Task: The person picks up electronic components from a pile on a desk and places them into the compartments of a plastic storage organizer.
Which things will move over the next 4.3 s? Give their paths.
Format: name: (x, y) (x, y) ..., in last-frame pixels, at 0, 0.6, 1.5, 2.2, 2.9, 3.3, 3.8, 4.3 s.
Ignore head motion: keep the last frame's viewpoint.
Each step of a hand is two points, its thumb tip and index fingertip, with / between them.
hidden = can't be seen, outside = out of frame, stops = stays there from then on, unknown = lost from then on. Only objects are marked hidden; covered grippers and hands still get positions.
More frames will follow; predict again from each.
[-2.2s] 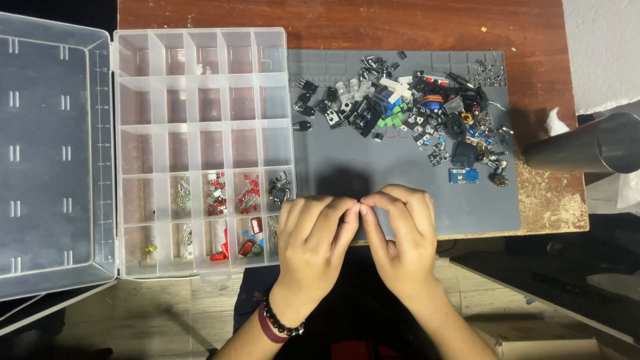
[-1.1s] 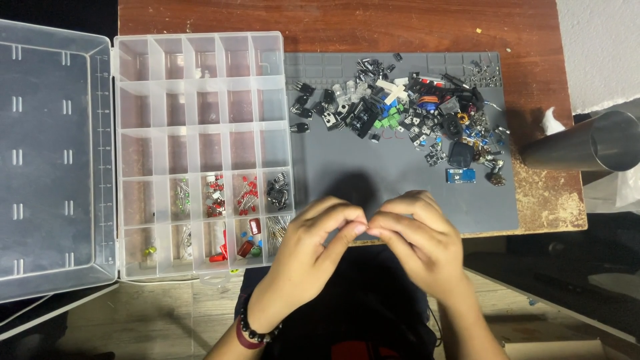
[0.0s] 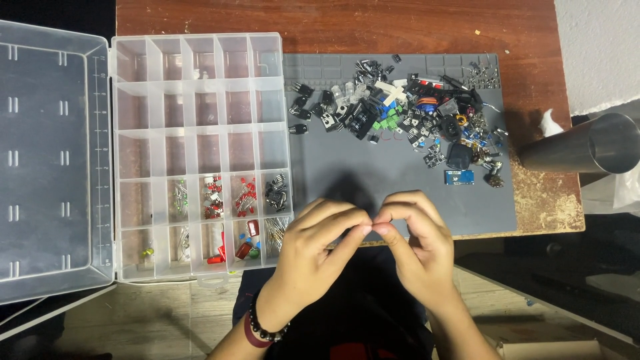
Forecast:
clear LED: (372, 226) (372, 219) (374, 223) (340, 224) (152, 227) (180, 252) hidden hidden
cluster of small push buttons: (433, 158) (433, 158) (433, 158) (433, 158) (433, 158) (433, 158) (434, 159) (398, 172)
left hand: (365, 226)/(367, 224) (368, 225)/(369, 218) (361, 228)/(369, 221) (330, 225)/(334, 222) (149, 231)/(144, 231) (175, 254)/(162, 249) (181, 238)/(164, 236) (266, 233)/(270, 226)
right hand: (379, 221)/(375, 224) (380, 218)/(377, 217) (379, 222)/(376, 226) (364, 240)/(362, 227) (395, 220)/(395, 223) (406, 215)/(409, 217) (437, 168)/(452, 155) (397, 189)/(403, 176)

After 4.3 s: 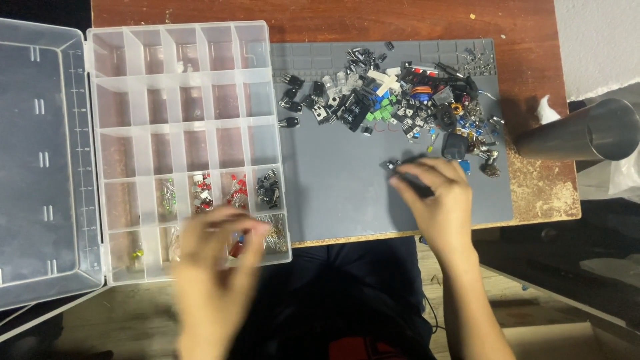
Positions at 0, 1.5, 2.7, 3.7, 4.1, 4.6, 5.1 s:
clear LED: (391, 173) (350, 200) (355, 205) (356, 217) (358, 208) (357, 215) (364, 206)
left hand: (259, 232)/(263, 224) (346, 200)/(348, 195) (347, 206)/(353, 197) (345, 220)/(351, 218) (354, 211)/(357, 208) (345, 216)/(357, 214) (357, 211)/(365, 204)
right hand: (392, 181)/(399, 168) (349, 205)/(354, 199) (363, 203)/(359, 208) (361, 216)/(358, 218) (361, 208)/(364, 206) (361, 214)/(360, 215) (368, 207)/(367, 205)

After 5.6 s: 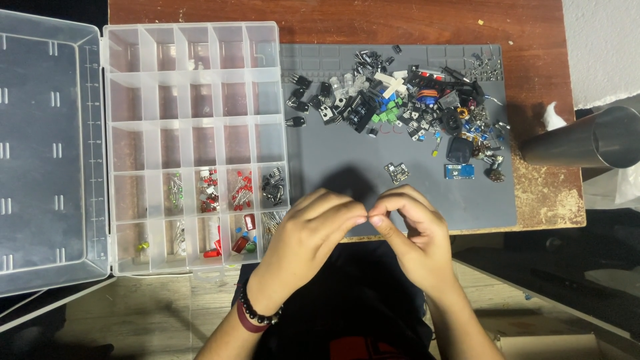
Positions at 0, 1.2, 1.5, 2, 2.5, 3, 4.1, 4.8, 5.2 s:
clear LED: (368, 216) (270, 218) (177, 247) hidden hidden hidden hidden hidden hidden
yellow LED: (435, 153) (435, 153) (435, 153) (439, 159) (439, 167) (368, 209) (373, 212) (378, 224) (380, 219)
left hand: (359, 218)/(371, 208) (267, 227)/(264, 218) (169, 251)/(157, 244) (182, 246)/(168, 239) (278, 228)/(274, 213) (353, 221)/(362, 205) (371, 219)/(372, 209) (368, 226)/(375, 225) (366, 232)/(374, 219)
right hand: (371, 212)/(369, 213) (401, 201)/(401, 201) (459, 175)/(458, 177) (438, 163)/(451, 155) (441, 167)/(439, 166) (375, 214)/(374, 209) (377, 212)/(377, 205) (385, 224)/(381, 219) (380, 220)/(381, 233)

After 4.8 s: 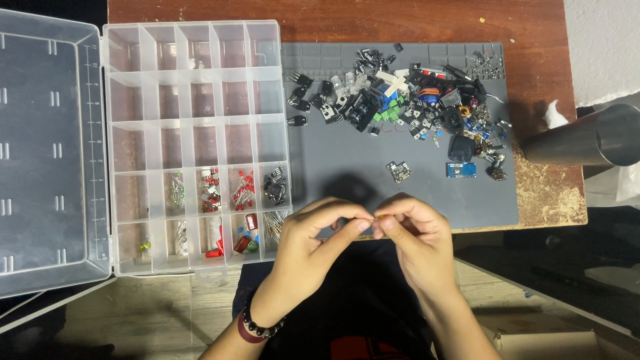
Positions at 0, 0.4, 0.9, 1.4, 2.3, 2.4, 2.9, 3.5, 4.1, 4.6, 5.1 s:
yellow LED: (375, 219) (377, 214) (371, 222) (374, 219) (372, 222) (366, 223) (378, 206) (353, 222) (172, 224) (146, 245) (150, 245)
left hand: (366, 222)/(372, 221) (363, 227)/(371, 215) (361, 229)/(366, 224) (364, 223)/(366, 216) (361, 231)/(361, 219) (358, 229)/(358, 223) (333, 215)/(334, 214) (348, 230)/(350, 218) (171, 239)/(162, 229) (138, 251)/(136, 248) (96, 230)/(100, 221)
right hand: (383, 220)/(378, 216) (378, 216)/(379, 229) (374, 219)/(381, 233) (372, 221)/(376, 216) (372, 224)/(375, 221) (367, 223)/(369, 225) (389, 207)/(389, 207) (357, 224)/(360, 221) (404, 195)/(403, 192) (447, 149)/(448, 144) (443, 147)/(441, 146)

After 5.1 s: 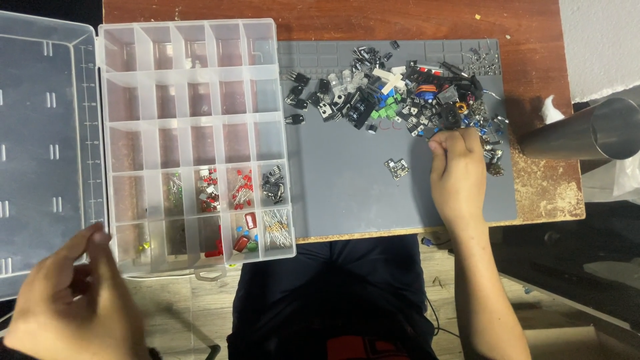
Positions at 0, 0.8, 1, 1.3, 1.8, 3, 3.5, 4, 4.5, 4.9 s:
small LED with thin legs: (431, 141) (355, 207) (353, 211) (352, 208) (360, 210) (352, 211) (361, 217) (360, 216) (360, 219) (358, 222)
left hand: (92, 234)/(96, 225) (341, 220)/(356, 203) (339, 218)/(348, 208) (344, 214)/(343, 210) (347, 216)/(356, 206) (347, 209)/(348, 213) (353, 215)/(357, 219) (350, 217)/(352, 213) (350, 220)/(354, 216) (347, 225)/(355, 220)
right hand: (439, 146)/(436, 145) (359, 211)/(356, 217) (358, 216)/(356, 220) (354, 215)/(357, 206) (366, 209)/(363, 212) (358, 213)/(357, 209) (365, 216)/(365, 221) (361, 217)/(364, 219) (367, 216)/(362, 219) (366, 221)/(360, 229)

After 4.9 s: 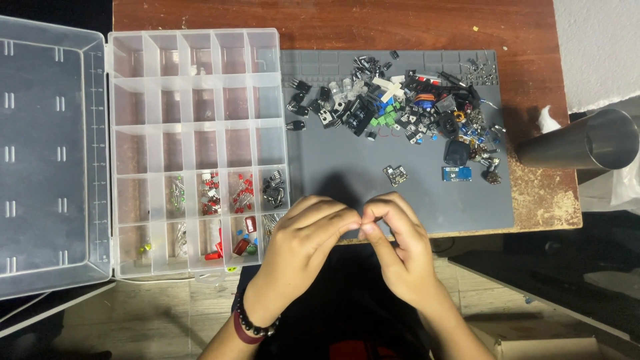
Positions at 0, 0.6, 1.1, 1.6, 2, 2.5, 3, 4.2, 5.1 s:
left hand: (350, 225)/(358, 220) (364, 226)/(363, 222) (359, 226)/(361, 218) (352, 219)/(353, 215) (349, 216)/(348, 225) (357, 224)/(362, 215) (353, 219)/(351, 216) (355, 219)/(359, 221) (352, 225)/(364, 220)
right hand: (368, 221)/(362, 229) (374, 218)/(371, 220) (377, 216)/(373, 215) (365, 219)/(365, 217) (362, 221)/(361, 213) (377, 214)/(369, 222) (365, 220)/(365, 217) (359, 221)/(366, 215) (352, 231)/(361, 216)

